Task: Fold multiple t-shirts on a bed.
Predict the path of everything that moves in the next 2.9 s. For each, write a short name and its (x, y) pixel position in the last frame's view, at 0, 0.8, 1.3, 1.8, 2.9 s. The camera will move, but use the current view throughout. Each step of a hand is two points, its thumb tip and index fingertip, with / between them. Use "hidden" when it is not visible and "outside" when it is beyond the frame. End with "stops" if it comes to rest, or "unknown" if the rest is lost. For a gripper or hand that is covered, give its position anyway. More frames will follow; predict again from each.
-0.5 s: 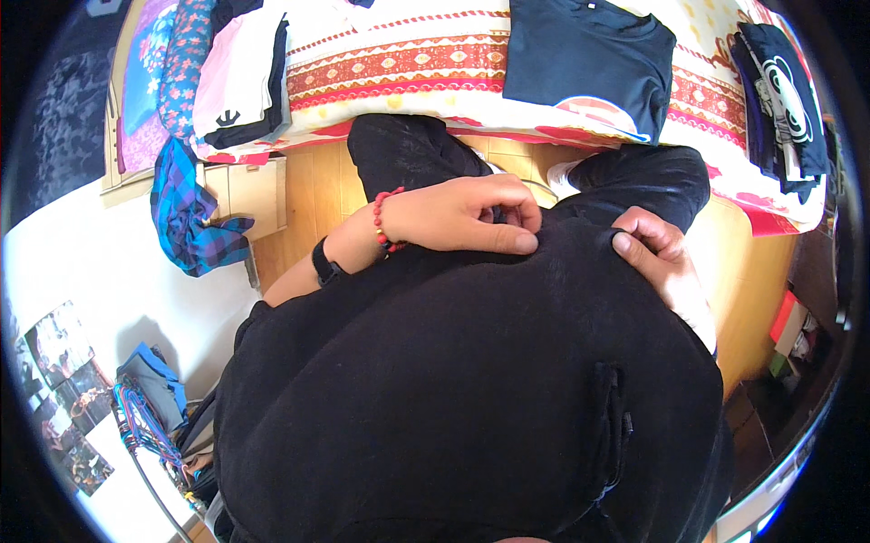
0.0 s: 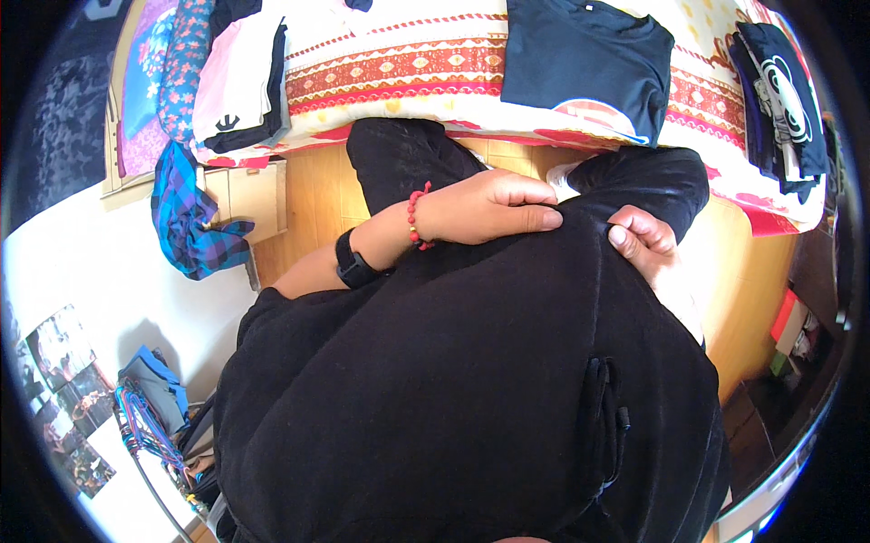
dark navy t-shirt with round print: (587, 68) (587, 68) (587, 68) (587, 68) (606, 58)
left hand: (552, 230)/(542, 228) (519, 149)/(552, 149) (135, 65)/(139, 53) (214, 38)/(221, 29) (520, 57)/(502, 51)
right hand: (610, 232)/(606, 242) (636, 202)/(634, 204) (647, 197)/(644, 200) (639, 174)/(636, 181) (654, 99)/(671, 112)

